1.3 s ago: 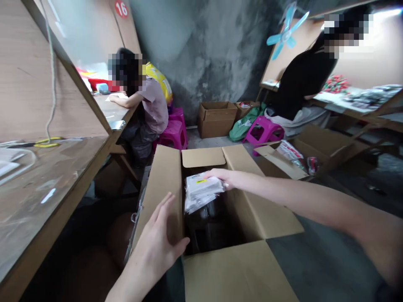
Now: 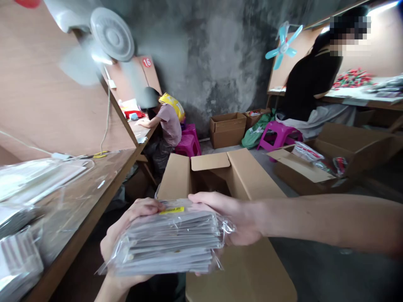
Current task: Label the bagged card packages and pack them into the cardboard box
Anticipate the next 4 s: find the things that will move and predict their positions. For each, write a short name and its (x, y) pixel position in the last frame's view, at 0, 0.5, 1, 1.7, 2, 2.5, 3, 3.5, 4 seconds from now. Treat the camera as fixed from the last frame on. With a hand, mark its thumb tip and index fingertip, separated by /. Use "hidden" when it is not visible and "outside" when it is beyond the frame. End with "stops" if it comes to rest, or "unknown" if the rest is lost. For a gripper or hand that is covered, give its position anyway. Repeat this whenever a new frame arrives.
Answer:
pair of bagged card packages: (167, 239) (147, 245) (152, 246) (182, 238) (170, 241) (166, 242) (164, 244) (168, 240) (193, 223)
left hand: (165, 255)/(156, 216) (149, 269)/(136, 224) (160, 265)/(142, 225) (177, 272)/(156, 225) (178, 268)/(154, 221) (175, 267)/(150, 222) (172, 266)/(150, 222) (178, 262)/(151, 220) (201, 248)/(175, 214)
right hand: (192, 197)/(175, 232) (203, 206)/(193, 216) (202, 259)/(204, 213) (220, 238)/(223, 213) (213, 246)/(216, 209) (211, 251)/(215, 210) (209, 254)/(216, 213) (212, 255)/(219, 201) (208, 261)/(212, 180)

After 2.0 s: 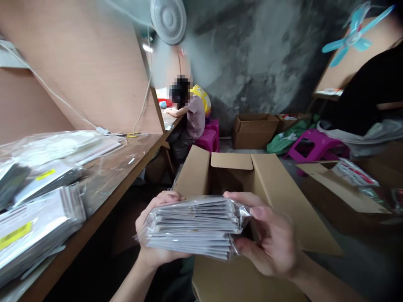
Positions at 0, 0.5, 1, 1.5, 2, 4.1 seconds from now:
pair of bagged card packages: (192, 226) (189, 227) (188, 228) (191, 225) (214, 216) (183, 208)
left hand: (197, 255)/(178, 203) (194, 253)/(174, 204) (192, 252)/(175, 204) (197, 249)/(176, 202) (221, 243)/(197, 202) (189, 256)/(172, 192)
right hand: (233, 244)/(252, 210) (232, 249)/(252, 210) (231, 252)/(256, 214) (233, 254)/(256, 202) (226, 258)/(241, 178) (232, 216)/(219, 190)

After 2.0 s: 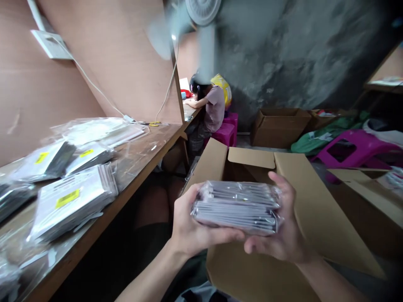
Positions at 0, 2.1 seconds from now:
pair of bagged card packages: (236, 207) (205, 195)
left hand: (242, 234)/(218, 192) (211, 240)/(195, 179)
right hand: (247, 249)/(269, 172) (256, 210)/(242, 183)

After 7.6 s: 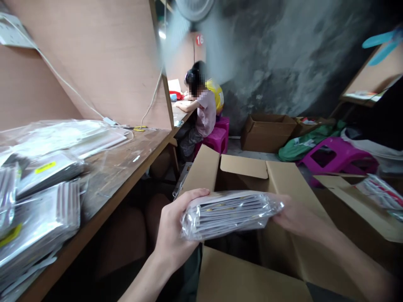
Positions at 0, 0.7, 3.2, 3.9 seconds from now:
bagged white card package: (230, 214) (212, 236) (214, 280) (240, 249)
bagged white card package: hidden (264, 244) outside (265, 296)
left hand: (208, 219)/(210, 196) (206, 229)/(207, 206) (195, 259)/(194, 238) (214, 251)/(212, 231)

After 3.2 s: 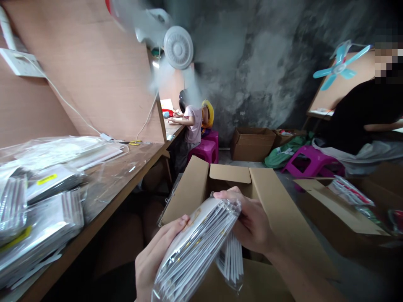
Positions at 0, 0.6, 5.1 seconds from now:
bagged white card package: (196, 249) (216, 227) (208, 210)
bagged white card package: (231, 258) (235, 259) (220, 236)
left hand: (184, 242)/(183, 223) (197, 231)/(195, 214) unknown
right hand: (224, 216)/(214, 197) (232, 210)/(227, 190) (243, 230)/(261, 210)

